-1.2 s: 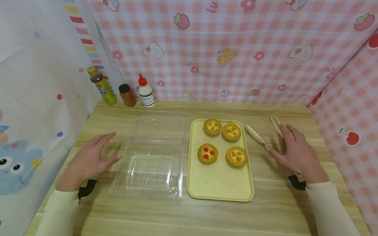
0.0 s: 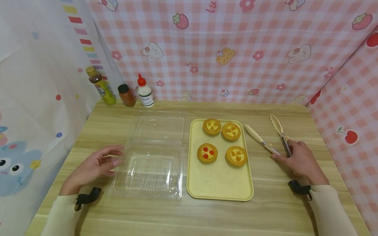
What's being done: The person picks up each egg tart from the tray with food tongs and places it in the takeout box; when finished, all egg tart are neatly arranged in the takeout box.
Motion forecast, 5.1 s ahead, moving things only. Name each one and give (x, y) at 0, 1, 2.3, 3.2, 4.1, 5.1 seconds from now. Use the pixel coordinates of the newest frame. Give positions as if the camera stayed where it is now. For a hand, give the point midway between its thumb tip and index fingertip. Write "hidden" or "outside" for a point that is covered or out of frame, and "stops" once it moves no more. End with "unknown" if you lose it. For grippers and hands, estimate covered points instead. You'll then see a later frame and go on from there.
metal tongs with cream tips: (271, 139) (275, 138) (257, 140) (255, 139) (231, 140) (180, 149)
egg tart with yellow fruit: (231, 132) (231, 132) (231, 132) (233, 130) (207, 133) (156, 149)
right hand: (273, 152) (276, 149) (263, 144) (260, 144) (240, 145) (190, 150)

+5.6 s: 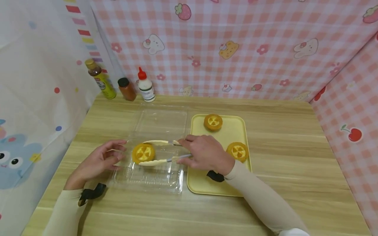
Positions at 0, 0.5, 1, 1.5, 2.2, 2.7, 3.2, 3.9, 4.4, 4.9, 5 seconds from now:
metal tongs with cream tips: (167, 152) (157, 165) (156, 167) (157, 166) (168, 159) (195, 149) (224, 145) (258, 156) (267, 164) stops
egg tart with yellow fruit: (144, 154) (134, 169) (133, 173) stops
right hand: (178, 151) (168, 162) (166, 164) (167, 164) (179, 157) (204, 151) (231, 149) (263, 159) (270, 166) (268, 169) (268, 169)

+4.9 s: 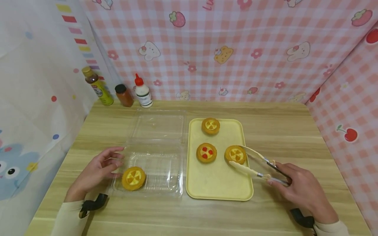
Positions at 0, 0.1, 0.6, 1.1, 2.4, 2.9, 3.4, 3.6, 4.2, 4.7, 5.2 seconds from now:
metal tongs with cream tips: (262, 167) (262, 167) (263, 165) (249, 158) (188, 150) (176, 155) (171, 159) (170, 159) (172, 156) (183, 152) (201, 150)
egg tart with yellow fruit: (236, 155) (235, 155) (236, 153) (221, 147) (163, 148) (153, 155) (150, 160) stops
right hand: (266, 171) (266, 171) (267, 168) (254, 161) (198, 152) (185, 154) (180, 159) (179, 159) (180, 156) (191, 153) (209, 152)

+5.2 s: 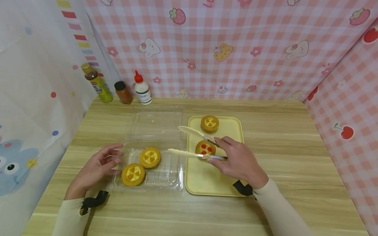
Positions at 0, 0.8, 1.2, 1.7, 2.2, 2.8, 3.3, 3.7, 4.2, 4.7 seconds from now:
metal tongs with cream tips: (200, 147) (225, 152) (225, 156) (225, 156) (224, 154) (216, 150) (206, 150) (198, 154) (188, 164) (179, 170)
egg tart with red fruit: (206, 149) (206, 149) (206, 149) (206, 149) (204, 147) (194, 143) (182, 146) (174, 152) (165, 165) (158, 173)
right hand: (208, 149) (231, 154) (232, 157) (232, 158) (231, 156) (225, 152) (214, 153) (207, 155) (198, 163) (189, 168)

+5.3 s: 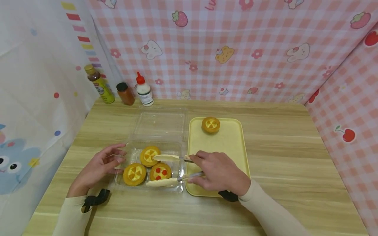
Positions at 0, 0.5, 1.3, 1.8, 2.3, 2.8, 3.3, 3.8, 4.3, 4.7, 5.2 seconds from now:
metal tongs with cream tips: (178, 169) (185, 156) (212, 132) (221, 128) (224, 131) (226, 133) (226, 133) (225, 134) (226, 134) (222, 137) (214, 143)
egg tart with yellow fruit: (211, 125) (211, 125) (211, 125) (211, 125) (211, 125) (211, 125) (210, 125) (210, 125) (210, 123) (204, 126) (195, 133)
right hand: (188, 167) (195, 156) (218, 136) (227, 133) (231, 136) (232, 137) (232, 138) (230, 138) (232, 139) (228, 142) (221, 148)

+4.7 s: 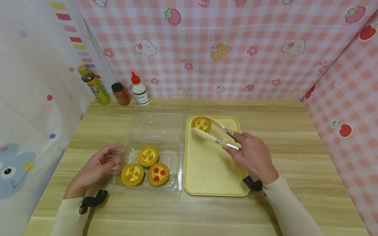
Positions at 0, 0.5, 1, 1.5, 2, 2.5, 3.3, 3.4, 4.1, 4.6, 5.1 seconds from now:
metal tongs with cream tips: (219, 136) (211, 142) (201, 151) (191, 157) (188, 159) (188, 159) (203, 148) (206, 146) (236, 133) (254, 130) (266, 136)
egg tart with yellow fruit: (201, 125) (191, 133) (179, 143) (169, 151) (168, 154) stops
right hand: (225, 140) (218, 146) (209, 154) (200, 160) (197, 161) (198, 161) (212, 151) (215, 150) (240, 139) (256, 137) (267, 145)

